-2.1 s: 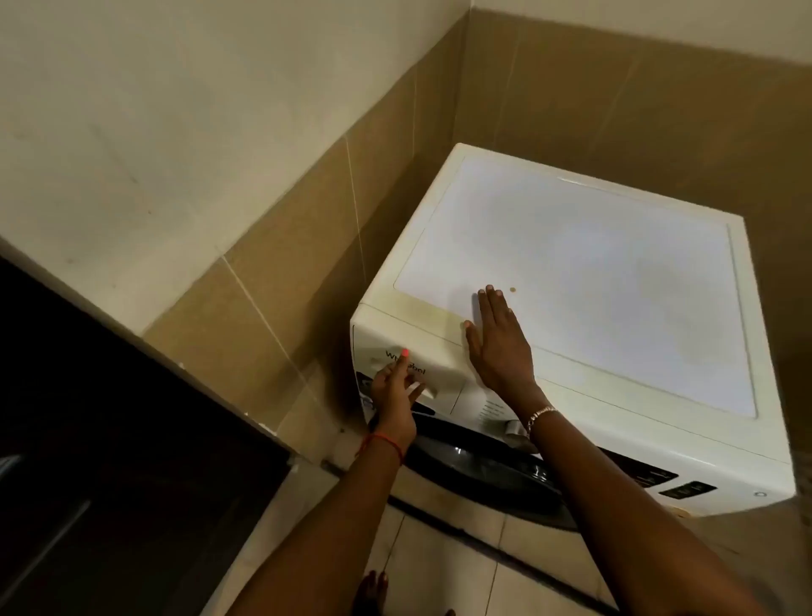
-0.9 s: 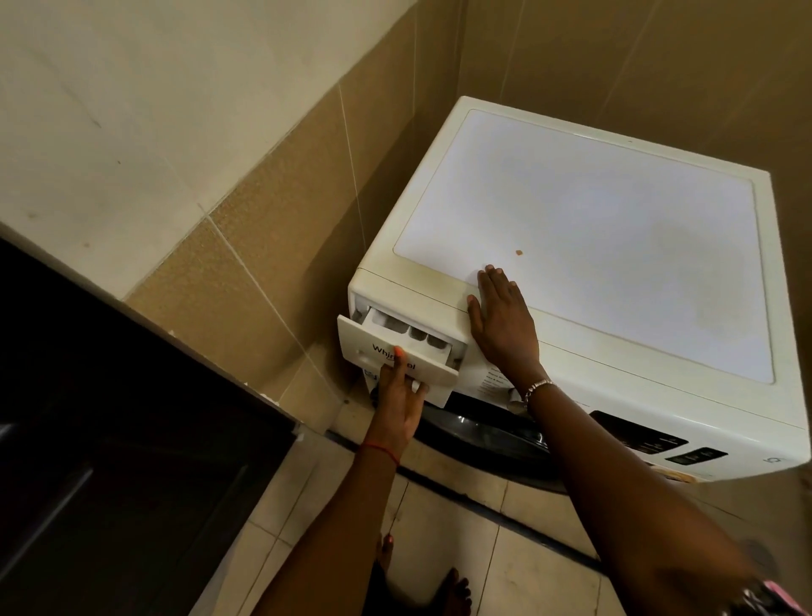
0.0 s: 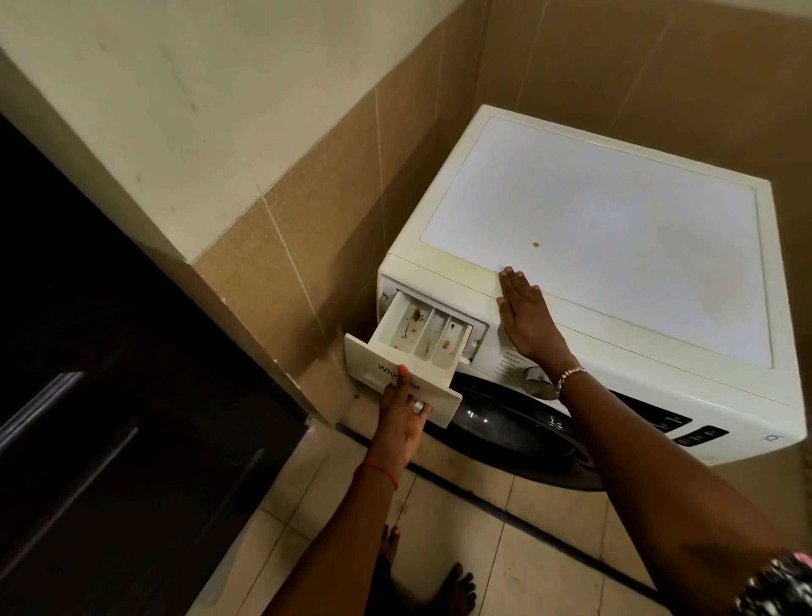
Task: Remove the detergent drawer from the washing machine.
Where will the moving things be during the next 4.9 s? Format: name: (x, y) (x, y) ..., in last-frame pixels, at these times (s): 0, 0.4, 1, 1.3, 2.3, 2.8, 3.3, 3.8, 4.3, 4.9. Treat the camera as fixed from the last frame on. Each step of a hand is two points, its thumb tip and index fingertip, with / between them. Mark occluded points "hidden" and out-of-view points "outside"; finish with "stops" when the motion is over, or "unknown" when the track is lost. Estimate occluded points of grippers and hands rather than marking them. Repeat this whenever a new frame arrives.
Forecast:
white plastic detergent drawer: (414, 349) (412, 353) (409, 355) (409, 359) (411, 357) (408, 360) (386, 386) (394, 414) (530, 417) outside
left hand: (411, 372)/(412, 367) (410, 376)/(405, 370) (407, 381)/(398, 375) (407, 382)/(399, 380) (408, 388)/(398, 381) (402, 397)/(395, 388) (358, 443)/(361, 431) (341, 463)/(349, 447) (458, 418)/(468, 414) outside
right hand: (502, 298)/(505, 272) (504, 303)/(507, 276) (503, 307)/(507, 279) (503, 314)/(508, 286) (465, 353)/(462, 318) (462, 359)/(458, 323) (457, 380)/(453, 334) (497, 366)/(494, 361) (679, 450)/(662, 445) outside

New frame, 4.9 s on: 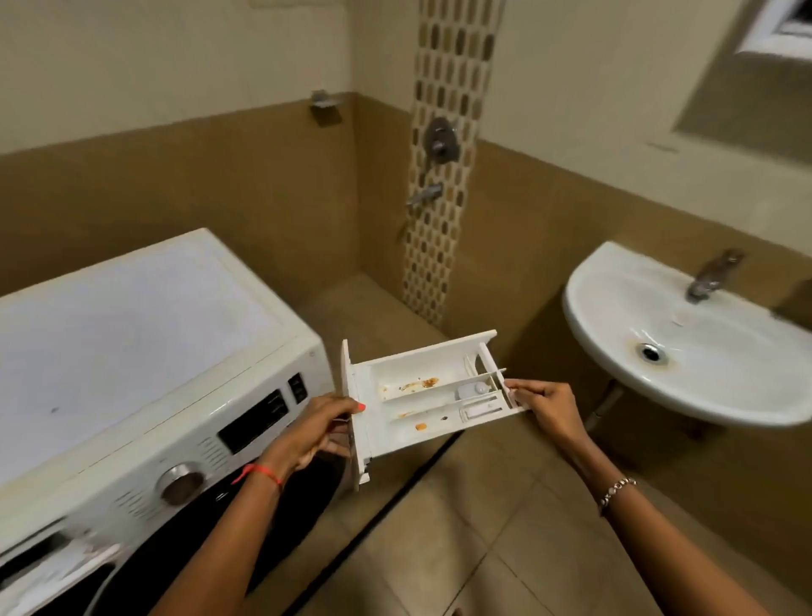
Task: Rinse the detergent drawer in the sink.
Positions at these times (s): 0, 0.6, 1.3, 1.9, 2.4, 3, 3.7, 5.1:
white plastic detergent drawer: (425, 395) (642, 341) (690, 314) (679, 327) (677, 331) (689, 321) (684, 319) (680, 325)
left hand: (367, 408)/(371, 408) (594, 314)/(578, 330) (645, 283)/(645, 292) (646, 297)/(643, 301) (652, 299)/(647, 300) (660, 291)/(657, 294) (669, 286)/(654, 279) (654, 297)/(649, 293)
right hand: (514, 396)/(502, 385) (730, 388)/(728, 375) (756, 361)/(761, 358) (732, 368)/(737, 368) (727, 374)/(728, 374) (741, 331)/(738, 340) (714, 255)/(723, 251) (722, 266)/(722, 256)

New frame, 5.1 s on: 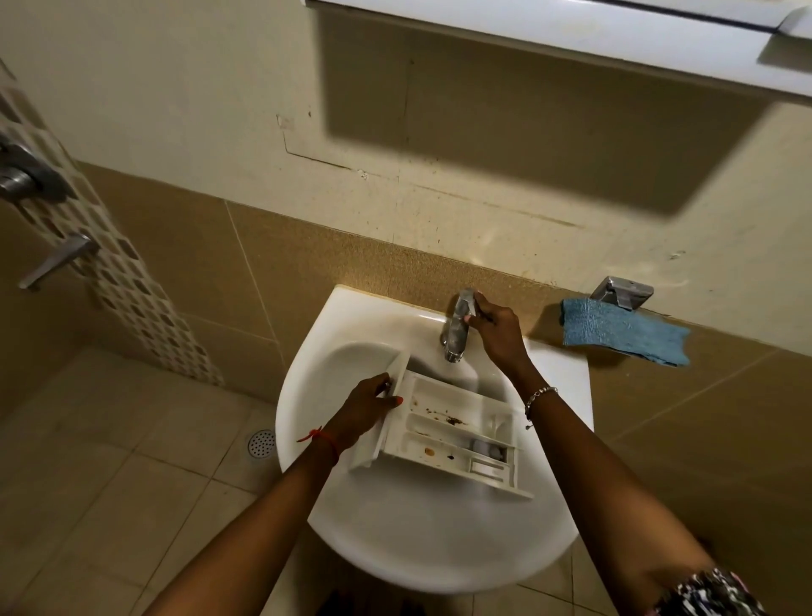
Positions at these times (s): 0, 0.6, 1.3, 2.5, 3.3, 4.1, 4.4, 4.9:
right hand: (472, 319)/(471, 298) (472, 316)/(475, 301) (441, 369)/(445, 359) (444, 430)/(419, 410) (445, 367)/(440, 358) (442, 382)/(432, 384) (447, 373)/(438, 373) (451, 442)/(460, 448)

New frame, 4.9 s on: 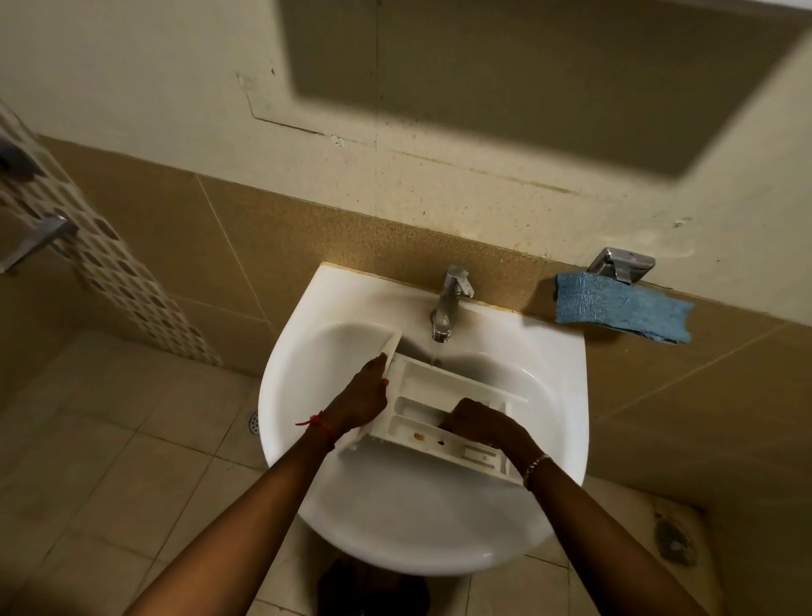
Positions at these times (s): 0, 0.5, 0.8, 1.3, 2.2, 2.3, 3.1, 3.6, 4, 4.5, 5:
right hand: (440, 422)/(450, 428) (420, 417)/(418, 417) (436, 373)/(428, 385) (422, 357)/(420, 355) (421, 362)/(415, 364) (410, 381)/(403, 393) (418, 454)/(398, 432) (453, 440)/(457, 440) (430, 339)/(424, 333) (413, 395)/(409, 416) (445, 360)/(432, 374)

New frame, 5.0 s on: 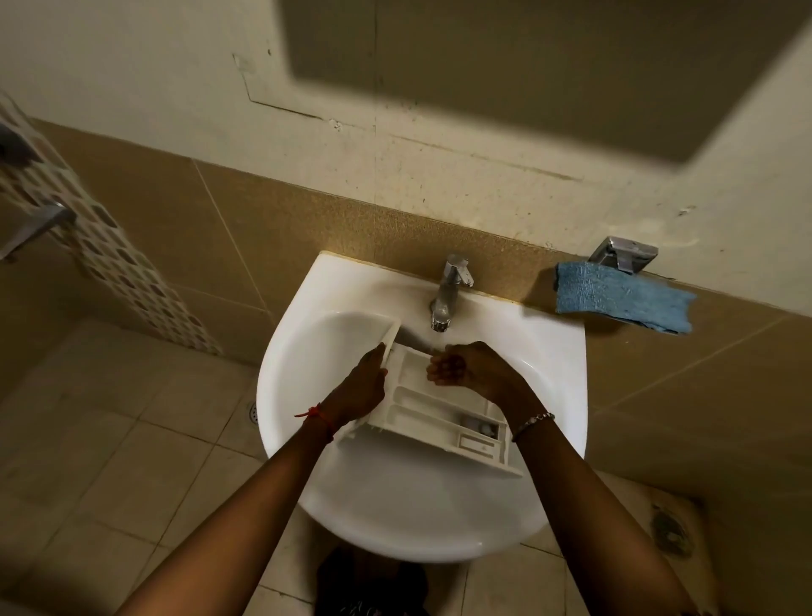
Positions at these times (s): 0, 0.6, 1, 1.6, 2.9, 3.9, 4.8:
right hand: (445, 351)/(431, 365) (407, 358)/(394, 365) (436, 351)/(422, 362) (411, 360)/(405, 364) (443, 340)/(429, 340) (462, 373)/(456, 381) (461, 373)/(452, 391)

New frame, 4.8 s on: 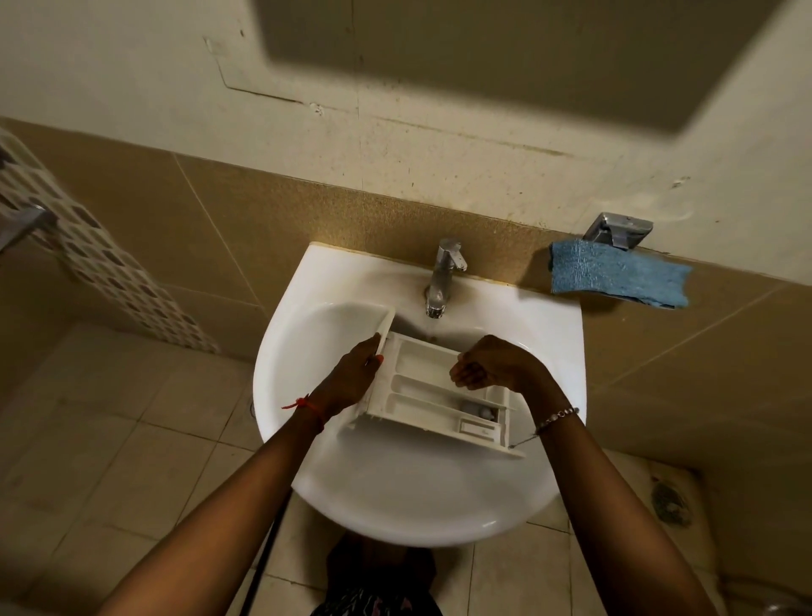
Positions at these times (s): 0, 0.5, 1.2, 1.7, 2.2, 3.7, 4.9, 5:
white plastic detergent drawer: (435, 390) (433, 390) (434, 390) (433, 388) (435, 390) (434, 378) (416, 369) (416, 371)
left hand: (379, 356)/(378, 333) (378, 354)/(376, 332) (380, 356)/(378, 332) (379, 360)/(375, 331) (384, 358)/(379, 332) (343, 411)/(357, 360) (363, 327)/(368, 334) (363, 328)/(369, 334)
right hand: (457, 357)/(449, 376) (441, 323)/(429, 321) (447, 387)/(454, 386) (452, 322)/(444, 324) (436, 366)/(432, 386) (527, 407)/(513, 394) (444, 329)/(443, 319) (434, 327)/(426, 326)

